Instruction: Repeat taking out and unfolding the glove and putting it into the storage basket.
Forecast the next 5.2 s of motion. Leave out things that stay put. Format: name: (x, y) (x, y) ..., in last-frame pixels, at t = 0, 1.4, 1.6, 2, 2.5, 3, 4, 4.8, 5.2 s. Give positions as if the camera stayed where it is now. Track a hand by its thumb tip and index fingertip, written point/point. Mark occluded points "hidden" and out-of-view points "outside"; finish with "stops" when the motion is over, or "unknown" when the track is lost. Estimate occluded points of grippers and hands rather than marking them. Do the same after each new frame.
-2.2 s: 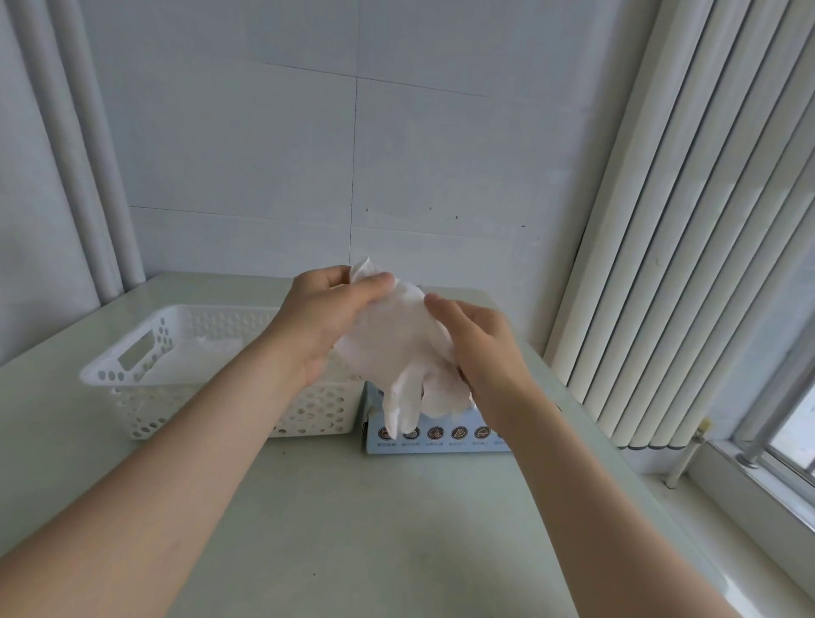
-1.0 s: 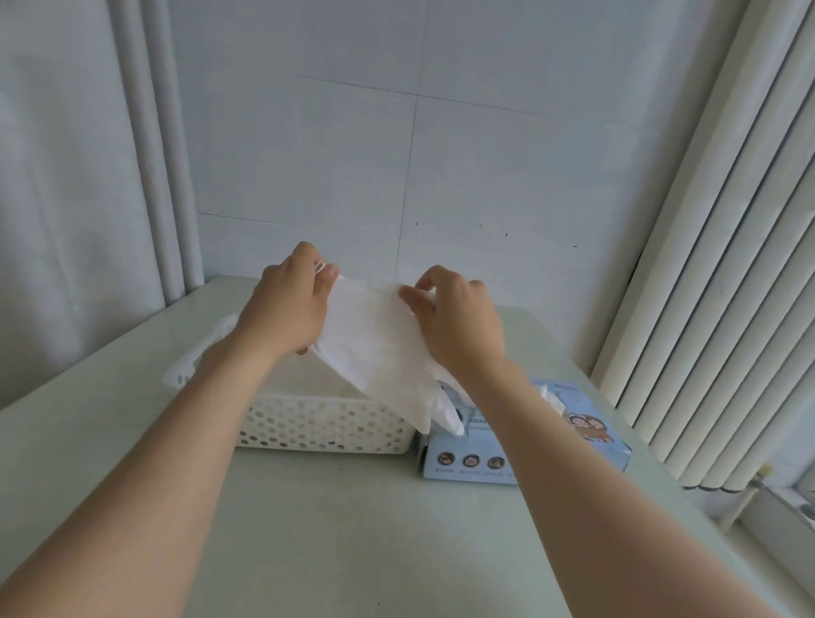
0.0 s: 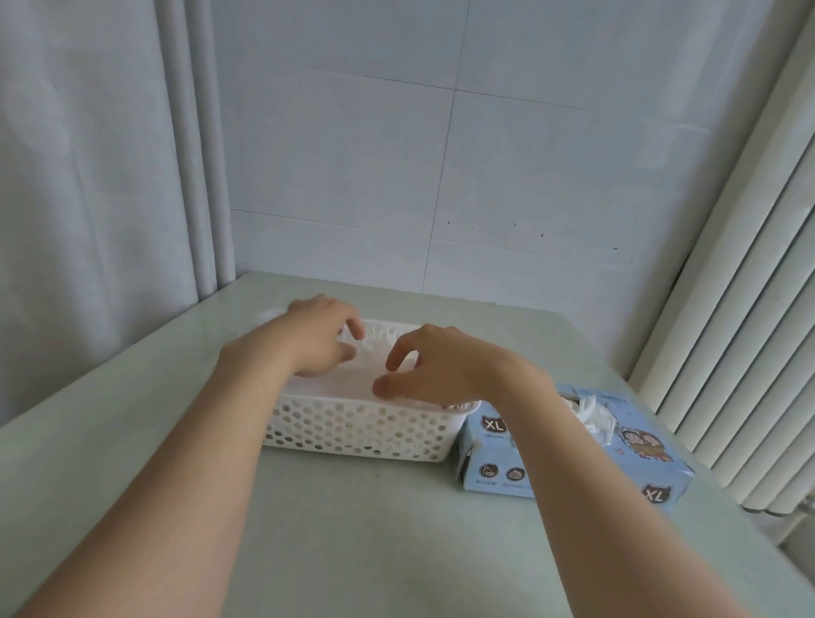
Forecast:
white disposable glove: (360, 372) (429, 406) stops
white disposable glove: (588, 417) (548, 397) (553, 403) (568, 409) (609, 400) (591, 395) (527, 344) (578, 377) (587, 388)
left hand: (354, 346)/(362, 332) (528, 393)/(525, 357) (524, 401)/(527, 371) (541, 416)/(510, 419) (538, 396)/(495, 421) (561, 397)/(551, 309) (472, 295)/(479, 308) (505, 322)/(522, 344) (556, 340)/(546, 340)
right hand: (375, 384)/(388, 370) (543, 387)/(527, 381) (536, 400)/(535, 383) (555, 373)/(546, 381) (624, 314)/(605, 350) (573, 326)/(555, 338) (521, 399)/(531, 356) (582, 322)/(572, 321) (571, 349)/(574, 337)

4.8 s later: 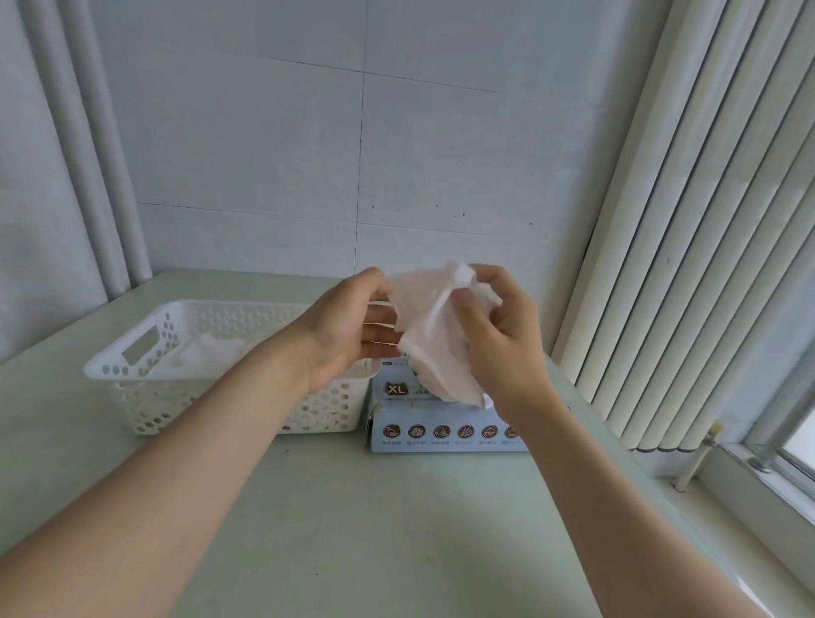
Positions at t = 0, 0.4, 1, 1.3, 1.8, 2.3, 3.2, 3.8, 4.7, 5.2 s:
white disposable glove: (436, 329) (436, 335) (405, 321) (407, 305) (366, 301) (267, 319) (262, 349) (281, 353) (250, 352) (250, 352)
white disposable glove: hidden hidden hidden hidden hidden (471, 367) (471, 367) (471, 367) (453, 377) (476, 355)
left hand: (395, 290)/(417, 311) (431, 300)/(430, 303) (369, 249)/(352, 302) (372, 230)/(341, 281) (349, 219)/(319, 267) (236, 259)/(222, 290) (281, 347)/(291, 321) (294, 350)/(302, 330) (431, 360)/(434, 362) (442, 370)/(413, 386)
right hand: (461, 284)/(453, 284) (456, 310)/(456, 299) (447, 291)/(436, 317) (458, 294)/(449, 309) (453, 255)/(450, 261) (328, 267)/(340, 267) (327, 364)/(320, 341) (322, 359)/(317, 342) (482, 363)/(467, 355) (494, 301)/(487, 323)

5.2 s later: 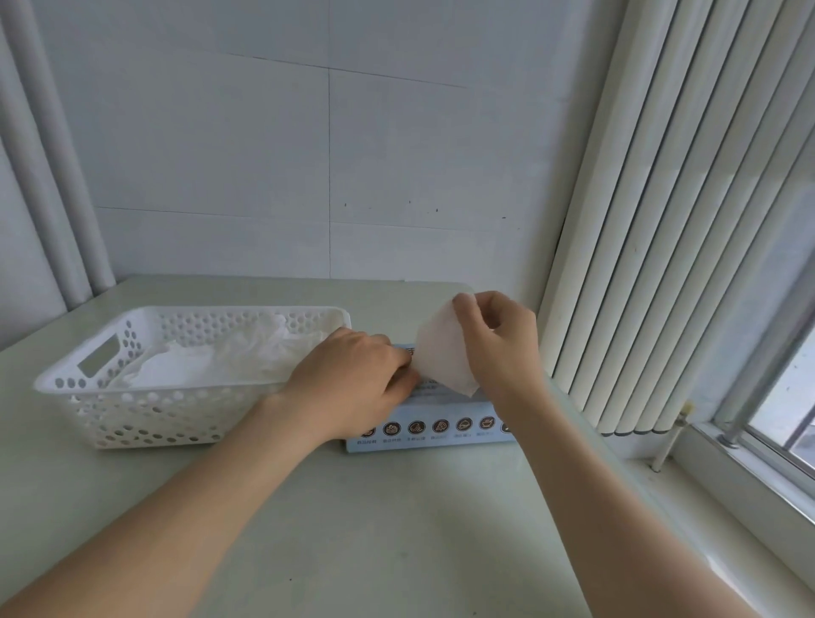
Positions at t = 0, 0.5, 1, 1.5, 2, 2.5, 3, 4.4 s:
white disposable glove: (444, 349) (437, 332) (407, 322) (409, 309) (394, 310) (386, 358) (347, 369) (236, 359)
left hand: (415, 366)/(386, 383) (444, 397)/(413, 297) (392, 294)/(398, 310) (378, 269)/(381, 292) (354, 248)/(373, 261) (363, 276)/(351, 307) (325, 273)/(333, 286) (182, 325)/(190, 300)
right hand: (464, 295)/(458, 317) (465, 273)/(451, 298) (435, 314)/(429, 300) (407, 316)/(426, 303) (432, 280)/(429, 282) (419, 301)/(413, 341) (397, 341)/(387, 353) (246, 306)/(273, 313)

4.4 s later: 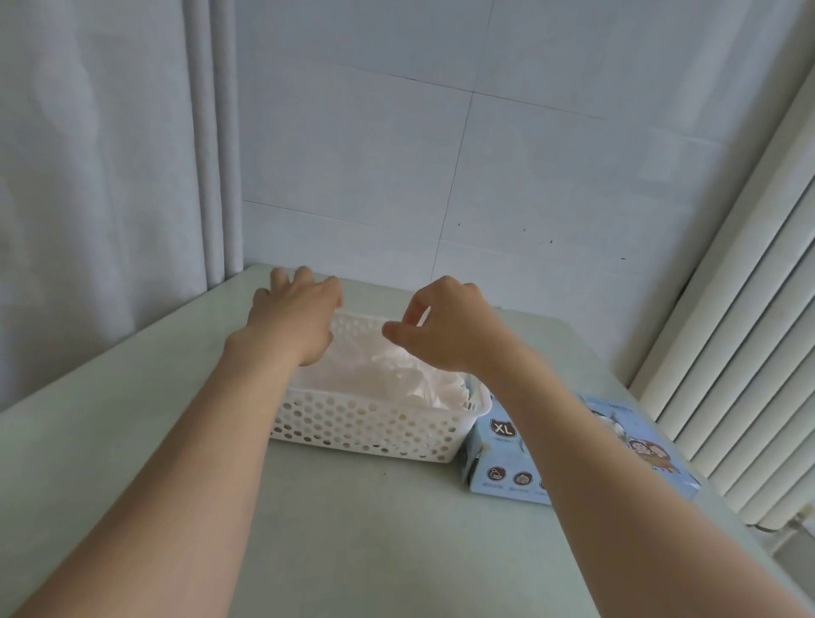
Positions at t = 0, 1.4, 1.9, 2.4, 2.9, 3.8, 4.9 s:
white disposable glove: (376, 372) (389, 376) (457, 400) stops
white disposable glove: hidden hidden hidden (536, 406) (558, 402) (568, 390) (531, 345)
left hand: (324, 327)/(333, 304) (377, 413)/(403, 360) (421, 321)/(454, 329) (517, 407)/(520, 400) (526, 420)/(517, 410) (556, 359)/(529, 383) (512, 280)/(504, 300)
right hand: (394, 323)/(414, 333) (431, 386)/(405, 404) (467, 323)/(454, 338) (561, 402)/(544, 399) (575, 369)/(569, 380) (580, 339)/(577, 329) (571, 368)/(546, 367)

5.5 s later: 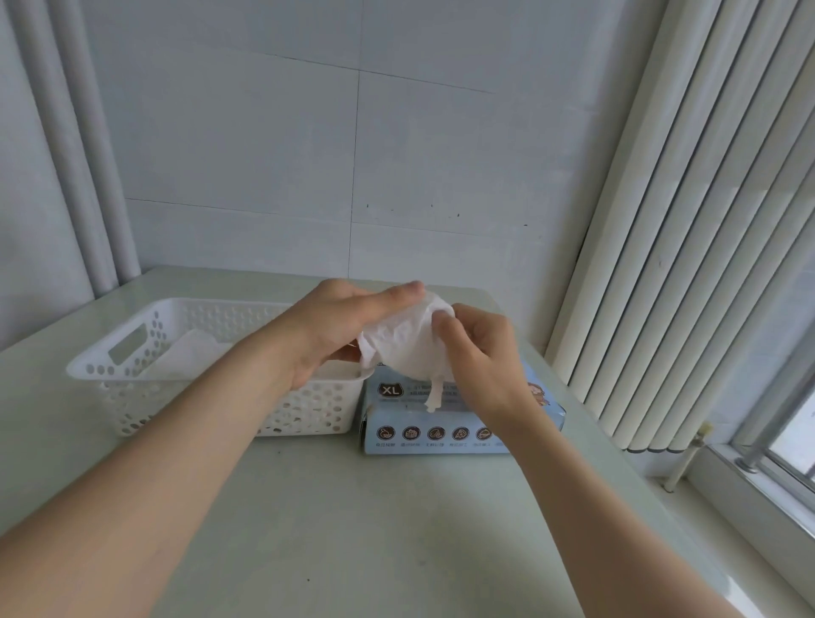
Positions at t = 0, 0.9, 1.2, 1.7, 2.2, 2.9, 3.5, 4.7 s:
white disposable glove: (410, 339) (390, 312) (401, 316) (383, 340) (331, 333) (248, 338) (247, 349) (220, 350)
white disposable glove: hidden hidden hidden hidden hidden (465, 351) (465, 351) (435, 363)
left hand: (425, 287)/(415, 326) (366, 240)/(375, 259) (379, 243)/(382, 267) (355, 243)/(347, 273) (311, 238)/(293, 257) (211, 284)/(183, 311) (271, 362)/(294, 337) (429, 378)/(417, 368)
right hand: (440, 318)/(462, 352) (415, 316)/(421, 294) (461, 311)/(441, 321) (431, 308)/(428, 320) (393, 310)/(388, 319) (295, 314)/(309, 301) (306, 354)/(299, 349) (461, 344)/(466, 366)

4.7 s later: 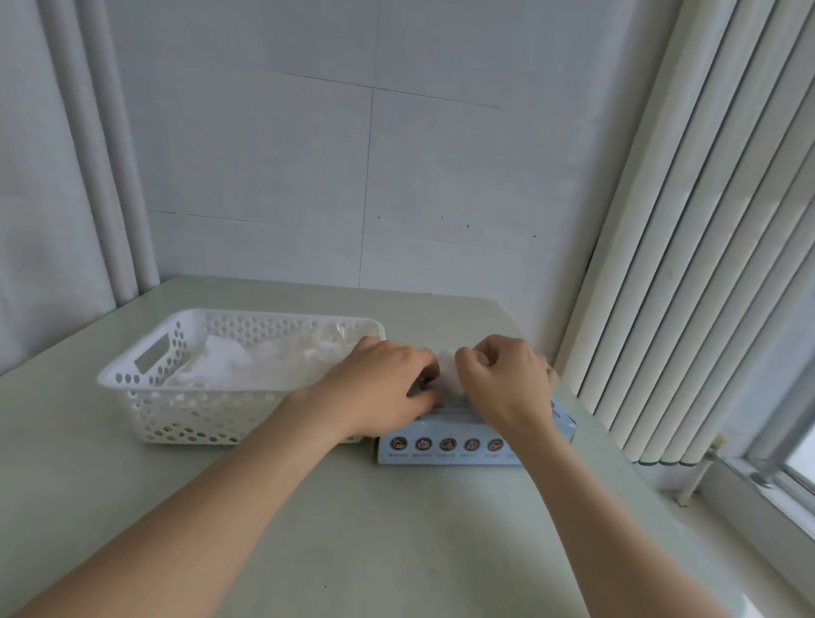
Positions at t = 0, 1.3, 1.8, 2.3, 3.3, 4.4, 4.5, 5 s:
white disposable glove: (447, 375) (444, 348) (420, 337) (440, 336) (372, 344) (281, 365) (295, 363) (294, 366)
left hand: (441, 389)/(429, 379) (432, 299)/(444, 314) (413, 284)/(400, 317) (398, 262)/(389, 294) (316, 258)/(312, 271) (257, 345)/(255, 312) (287, 366)/(293, 335) (356, 325)/(358, 332)
right hand: (472, 356)/(477, 378) (463, 297)/(465, 301) (439, 323)/(445, 306) (473, 290)/(475, 308) (417, 292)/(423, 302) (317, 364)/(312, 341) (321, 371)/(322, 350) (417, 322)/(403, 328)

